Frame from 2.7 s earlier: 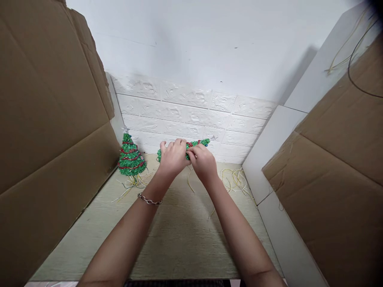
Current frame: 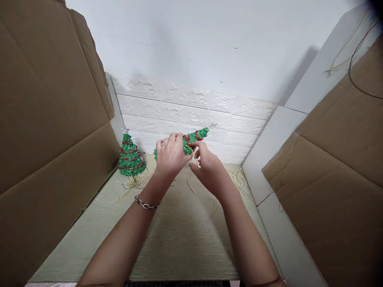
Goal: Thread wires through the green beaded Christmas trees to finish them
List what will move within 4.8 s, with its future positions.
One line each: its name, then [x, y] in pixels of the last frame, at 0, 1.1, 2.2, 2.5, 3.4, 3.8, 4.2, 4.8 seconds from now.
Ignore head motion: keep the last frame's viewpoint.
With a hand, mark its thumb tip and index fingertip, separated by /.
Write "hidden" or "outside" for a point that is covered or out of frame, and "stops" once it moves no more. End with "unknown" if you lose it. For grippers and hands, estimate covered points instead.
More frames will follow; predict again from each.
green beaded Christmas tree with red garland: [183, 144] [188, 152] [184, 150] [179, 146] [185, 156] [181, 162] [184, 167] [183, 172]
thin pale yellow wire: [189, 186] [189, 186] [189, 186] [189, 186] [196, 164] [200, 152] hidden hidden
left hand: [187, 149]/[184, 138] [190, 157]/[189, 149] [191, 157]/[186, 145] [187, 152]/[178, 138] [191, 158]/[190, 150] [181, 156]/[192, 153] [185, 163]/[195, 158] [183, 170]/[195, 163]
right hand: [194, 161]/[189, 147] [191, 159]/[190, 154] [197, 150]/[202, 158] [194, 176]/[196, 176] [186, 179]/[187, 180] [199, 146]/[197, 148] [197, 145]/[196, 147] [192, 146]/[191, 150]

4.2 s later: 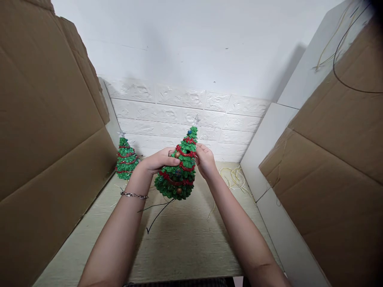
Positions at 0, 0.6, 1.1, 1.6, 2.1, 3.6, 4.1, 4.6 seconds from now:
green beaded Christmas tree with red garland: [181, 167] [180, 172] [182, 179] [187, 191] [209, 180] hidden [196, 176] [181, 155]
thin pale yellow wire: hidden hidden [214, 147] [214, 150] [227, 142] [210, 144] [235, 134] hidden
left hand: [181, 163]/[191, 159] [179, 170]/[191, 163] [182, 182]/[189, 173] [179, 197]/[201, 186] [205, 180]/[214, 171] unknown
right hand: [193, 145]/[192, 148] [188, 147]/[187, 151] [220, 131]/[217, 134] [220, 167]/[201, 161] [205, 148]/[215, 159] [200, 142]/[200, 146] [238, 126]/[235, 132] [192, 146]/[194, 161]

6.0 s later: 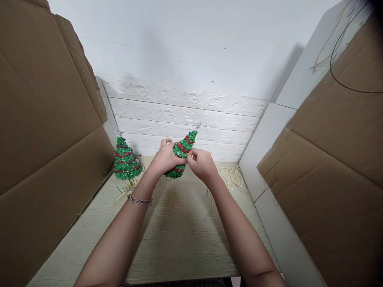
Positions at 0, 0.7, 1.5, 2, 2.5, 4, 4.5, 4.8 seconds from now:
green beaded Christmas tree with red garland: [181, 155] [182, 150] [177, 144] [172, 141] [167, 140] [176, 148] [179, 152] [179, 152]
thin pale yellow wire: [190, 155] [193, 147] [186, 146] [186, 157] [184, 149] [185, 153] [199, 164] [190, 171]
left hand: [187, 160]/[179, 148] [188, 155]/[181, 144] [185, 150]/[174, 139] [180, 148]/[167, 137] [176, 147]/[162, 136] [184, 152]/[171, 140] [187, 153]/[179, 146] [185, 153]/[182, 147]
right hand: [190, 155]/[191, 162] [193, 153]/[189, 145] [189, 147]/[188, 152] [181, 164]/[185, 156] [191, 151]/[189, 152] [188, 152]/[186, 154] [191, 146]/[180, 141] [180, 156]/[175, 149]

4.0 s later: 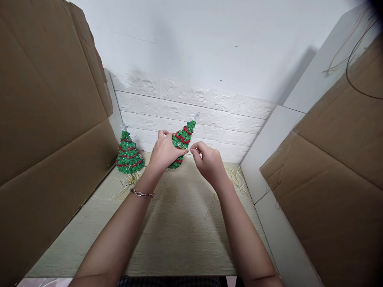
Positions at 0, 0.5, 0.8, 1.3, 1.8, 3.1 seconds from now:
thin pale yellow wire: [189, 151] [203, 162] [193, 168] [163, 172] [197, 138] [187, 151]
left hand: [188, 150]/[176, 137] [191, 151]/[183, 143] [189, 150]/[186, 144] [182, 149]/[181, 141] [189, 154]/[183, 145] [187, 153]/[183, 146]
right hand: [193, 149]/[190, 152] [196, 143]/[186, 138] [185, 153]/[180, 146] [175, 160]/[174, 152] [191, 149]/[186, 150] [188, 150]/[184, 153]

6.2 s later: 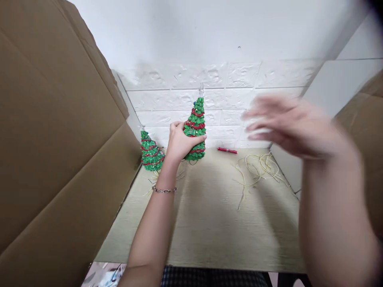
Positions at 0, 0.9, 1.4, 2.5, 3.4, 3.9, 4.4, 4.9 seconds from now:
green beaded Christmas tree with red garland: [195, 132] [195, 138] [195, 135] [201, 158] [193, 130] stops
thin pale yellow wire: [244, 187] [238, 173] [249, 155] [225, 147] [239, 152] [221, 142] [216, 147] [214, 150]
left hand: [205, 138]/[191, 128] [204, 142]/[200, 133] [200, 138]/[200, 132] [194, 164]/[209, 137] [190, 120]/[196, 125] [205, 131]/[197, 124] [205, 132]/[196, 124] [205, 135]/[193, 120]
right hand: [261, 115]/[252, 117] [224, 148]/[222, 150] [235, 122]/[232, 129] [223, 147]/[226, 158] [229, 126]/[229, 132] [211, 143]/[208, 147] [210, 145]/[208, 150] [208, 144]/[207, 150]

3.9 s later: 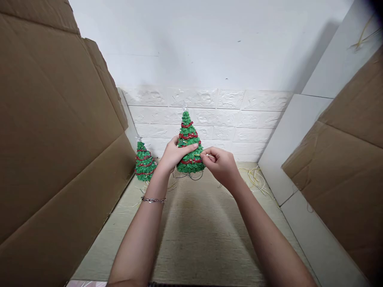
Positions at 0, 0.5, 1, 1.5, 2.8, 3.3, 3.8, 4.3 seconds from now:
green beaded Christmas tree with red garland: [189, 146] [189, 145] [189, 145] [189, 145] [190, 145] [181, 142] [177, 140] [182, 141]
thin pale yellow wire: [207, 156] [205, 160] [204, 163] [203, 163] [202, 159] [195, 158] [195, 155] [200, 154]
left hand: [198, 145]/[191, 139] [198, 146]/[191, 138] [198, 149]/[188, 135] [197, 149]/[188, 137] [196, 150]/[187, 136] [190, 139]/[180, 133] [184, 135]/[176, 132] [191, 142]/[179, 133]
right hand: [203, 156]/[200, 160] [202, 158]/[200, 162] [201, 157]/[200, 163] [201, 158]/[199, 163] [200, 158]/[198, 161] [198, 162]/[194, 147] [198, 162]/[199, 169] [204, 155]/[201, 156]

